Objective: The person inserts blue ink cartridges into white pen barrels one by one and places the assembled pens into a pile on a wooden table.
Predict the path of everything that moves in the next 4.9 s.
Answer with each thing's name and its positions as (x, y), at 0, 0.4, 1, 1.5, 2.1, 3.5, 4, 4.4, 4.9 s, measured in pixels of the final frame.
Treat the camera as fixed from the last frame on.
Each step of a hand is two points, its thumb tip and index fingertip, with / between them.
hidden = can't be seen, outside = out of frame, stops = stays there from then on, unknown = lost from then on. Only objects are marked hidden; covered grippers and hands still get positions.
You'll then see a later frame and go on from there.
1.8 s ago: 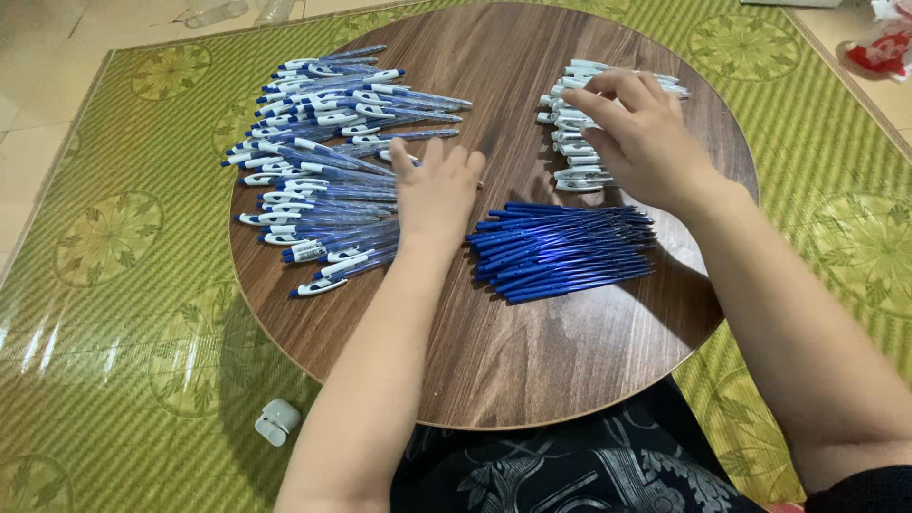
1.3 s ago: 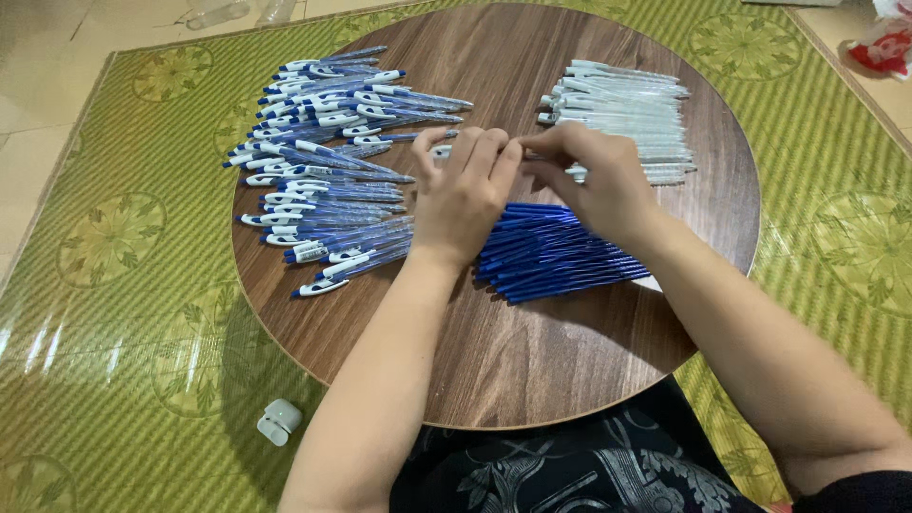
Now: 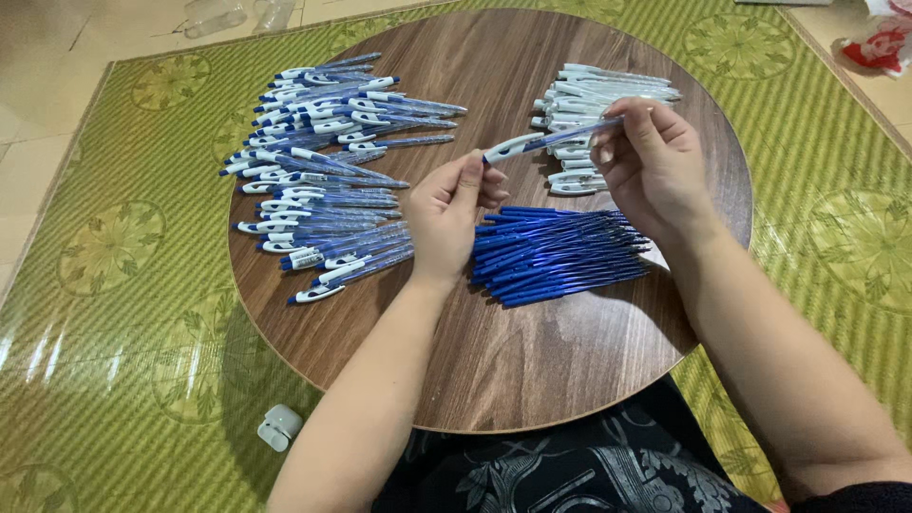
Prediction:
white and clear pen barrel: (556, 138) (559, 137) (615, 88) (660, 51) (622, 101) hidden hidden hidden hidden
blue ink cartridge: hidden hidden (535, 162) (546, 175) (553, 227) hidden hidden hidden hidden
white and clear pen barrel: hidden hidden (345, 248) (345, 248) (345, 248) (337, 251) (438, 186) (452, 195) (557, 132)
left hand: (474, 156)/(493, 156) (469, 153)/(492, 185) (511, 180)/(530, 175) (523, 190)/(517, 201) (532, 230)/(518, 232) (447, 235)/(434, 232) (444, 147)/(440, 145) (433, 147)/(448, 136) (482, 164)/(500, 161)
right hand: (634, 105)/(612, 112) (633, 103)/(618, 113) outside/(690, 9) (702, 46)/(726, 55) (636, 105)/(642, 94) (592, 129)/(584, 119) (505, 195)/(499, 161) (454, 207)/(448, 199) (570, 114)/(566, 123)

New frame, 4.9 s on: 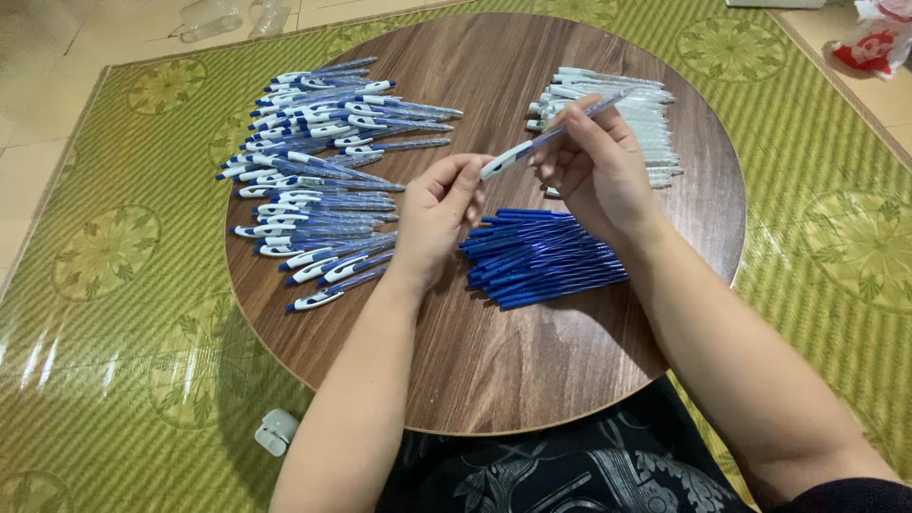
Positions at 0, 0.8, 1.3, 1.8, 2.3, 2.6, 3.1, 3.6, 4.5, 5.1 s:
white and clear pen barrel: (553, 134) (543, 140) (590, 118) (631, 100) (632, 77) (613, 86) (599, 96) hidden hidden hidden
blue ink cartridge: hidden hidden (512, 163) (522, 170) (551, 225) (559, 240) (558, 233) hidden hidden hidden
white and clear pen barrel: hidden hidden hidden hidden (381, 258) (381, 258) (381, 258) (384, 257) (540, 137) (569, 140)
left hand: (479, 166)/(497, 162) (447, 151)/(472, 191) (477, 156)/(487, 148) (505, 186)/(505, 186) (533, 229)/(526, 231) (544, 242)/(540, 243) (537, 232)/(533, 236) (445, 230)/(417, 226) (447, 149)/(472, 160) (487, 166)/(487, 186)
right hand: (566, 116)/(562, 125) (551, 125)/(540, 131) (601, 93)/(595, 113) (656, 65)/(645, 98) (671, 48)/(661, 62) (612, 84)/(625, 73) (612, 99)/(604, 91) (572, 121)/(568, 87) (510, 133)/(509, 138) (551, 130)/(548, 140)

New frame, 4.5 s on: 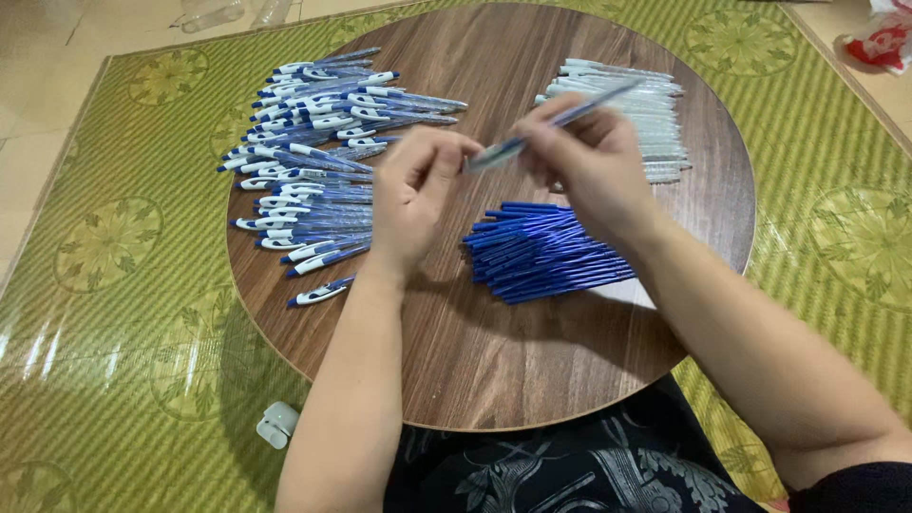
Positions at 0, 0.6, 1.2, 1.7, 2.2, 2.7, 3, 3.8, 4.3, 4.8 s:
white and clear pen barrel: (553, 124) (581, 128) (647, 91) (641, 94) (707, 57) (673, 68) (636, 96) (630, 116) (622, 117) hidden
blue ink cartridge: hidden hidden (506, 143) (523, 162) (551, 155) (552, 212) (556, 219) (560, 216) hidden hidden
left hand: (456, 137)/(481, 149) (496, 155)/(495, 176) (457, 150)/(460, 187) (521, 179)/(525, 159) (517, 181)/(532, 184) (527, 213)/(529, 213) (527, 226)/(528, 225) (527, 208)/(530, 209) (489, 165)/(518, 179) (485, 157)/(509, 160)
right hand: (520, 121)/(518, 127) (561, 119)/(558, 129) (625, 82)/(628, 91) (623, 79)/(619, 99) (718, 21)/(709, 59) (664, 57)/(664, 63) (615, 102)/(640, 80) (623, 120)/(645, 102) (622, 120)/(640, 104) (519, 242)/(517, 199)

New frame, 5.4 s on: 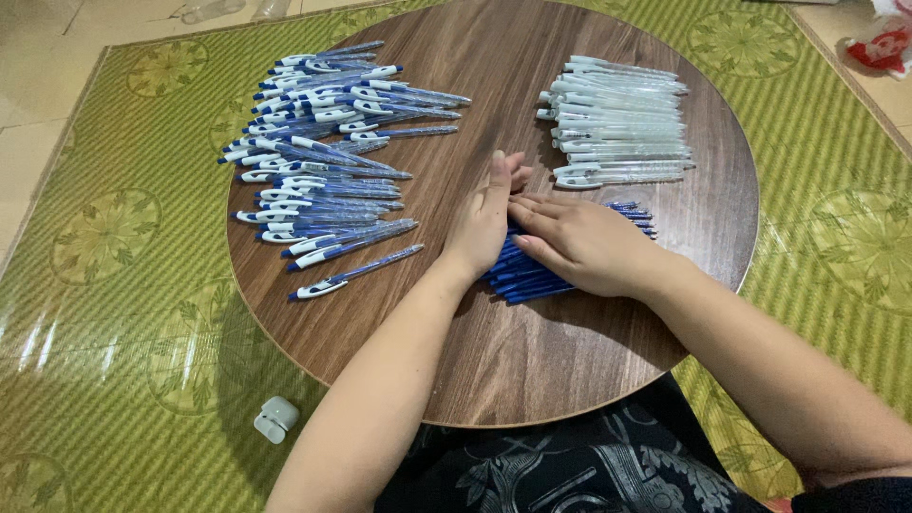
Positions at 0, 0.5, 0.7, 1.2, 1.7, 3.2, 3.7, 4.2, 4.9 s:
white and clear pen barrel: (356, 272) (356, 272) (356, 272) (356, 272) (358, 271) (571, 118) (579, 123) (574, 124) (602, 115)
left hand: (499, 154)/(527, 156) (498, 154)/(534, 164) (502, 155)/(538, 168) (515, 158)/(550, 180) (455, 193)/(448, 195) (475, 136)/(521, 119) (490, 147)/(517, 129) (471, 134)/(493, 185) (470, 134)/(490, 139)
right hand: (514, 239)/(497, 204) (677, 133)/(616, 163) (653, 140)/(600, 170) (615, 147)/(567, 182) (662, 140)/(613, 161) (618, 87)/(616, 94) (606, 97)/(582, 112) (599, 105)/(581, 115) (638, 85)/(618, 98)

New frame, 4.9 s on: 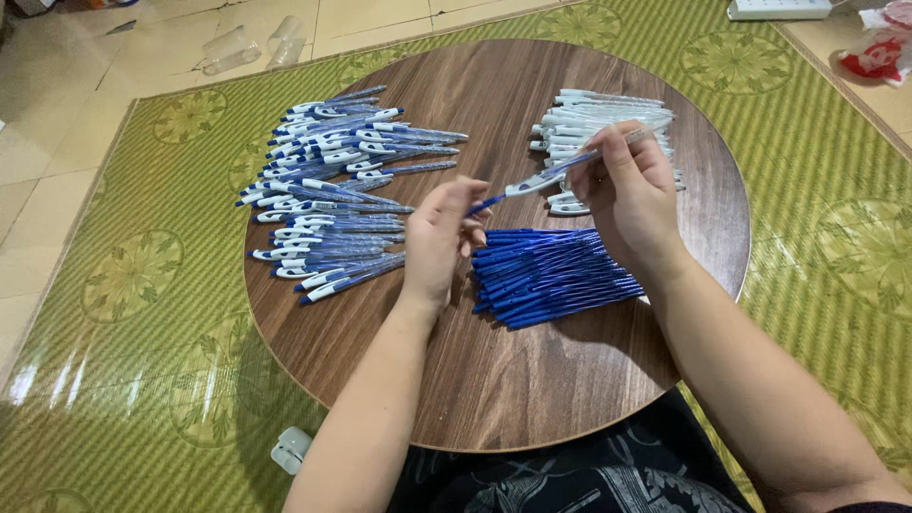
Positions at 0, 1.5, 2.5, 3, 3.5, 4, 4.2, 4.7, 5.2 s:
white and clear pen barrel: (581, 160) (567, 109) (630, 101) (626, 127) (617, 129) hidden hidden hidden hidden
blue ink cartridge: (499, 198) (514, 203) (536, 224) (556, 254) hidden hidden hidden hidden hidden
white and clear pen barrel: (353, 268) (353, 268) (353, 268) (353, 268) (353, 268) (353, 268) (353, 268) (351, 271) (513, 220)
left hand: (461, 181)/(482, 183) (507, 212)/(516, 216) (523, 228)/(522, 233) (536, 258)/(529, 257) (511, 225)/(506, 233) (485, 213)/(486, 223) (454, 217)/(442, 203) (423, 253)/(402, 252) (556, 249)/(564, 228)
right hand: (614, 130)/(597, 142) (549, 73)/(586, 98) (649, 85)/(668, 72) (632, 116)/(653, 110) (642, 110)/(668, 117) (625, 121)/(656, 122) (633, 117)/(658, 124) (645, 108)/(661, 113) (503, 241)/(491, 215)

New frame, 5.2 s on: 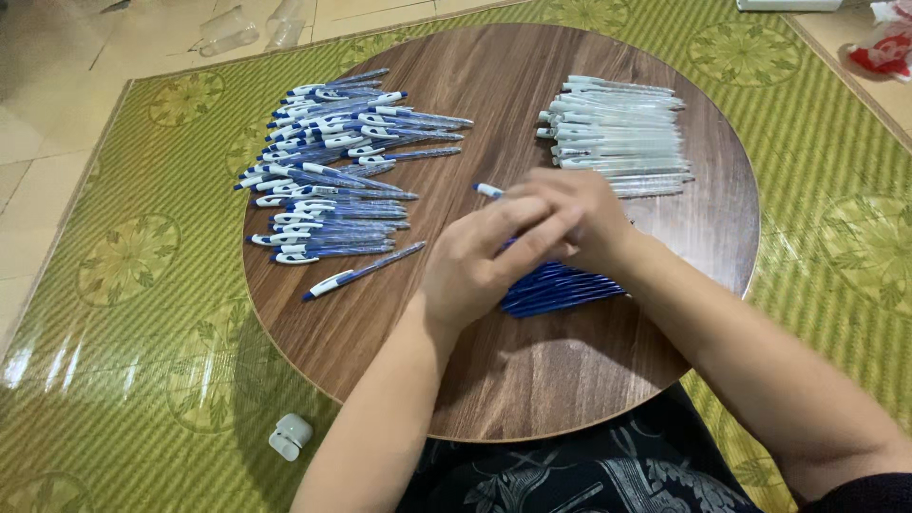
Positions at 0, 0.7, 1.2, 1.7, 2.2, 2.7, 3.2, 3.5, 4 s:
white and clear pen barrel: (524, 205) (581, 162) (634, 112) (619, 108) (665, 84) (579, 235) (567, 272) (580, 238) (650, 142)
blue ink cartridge: hidden hidden (522, 185) (544, 201) (539, 199) (460, 164) (450, 168) (467, 167) (533, 197)
left hand: (568, 235)/(578, 214) (511, 194)/(516, 194) (462, 172)/(499, 192) (532, 217)/(542, 216) (532, 217)/(535, 214) (460, 166)/(473, 162) (444, 162)/(466, 171) (467, 167)/(481, 152) (523, 207)/(533, 210)
right hand: (511, 228)/(500, 200) (567, 142)/(574, 160) (621, 80)/(632, 115) (623, 40)/(632, 76) (694, 1)/(702, 44) (579, 278)/(564, 271) (570, 299)/(573, 292) (568, 265)/(562, 258) (599, 153)/(599, 158)

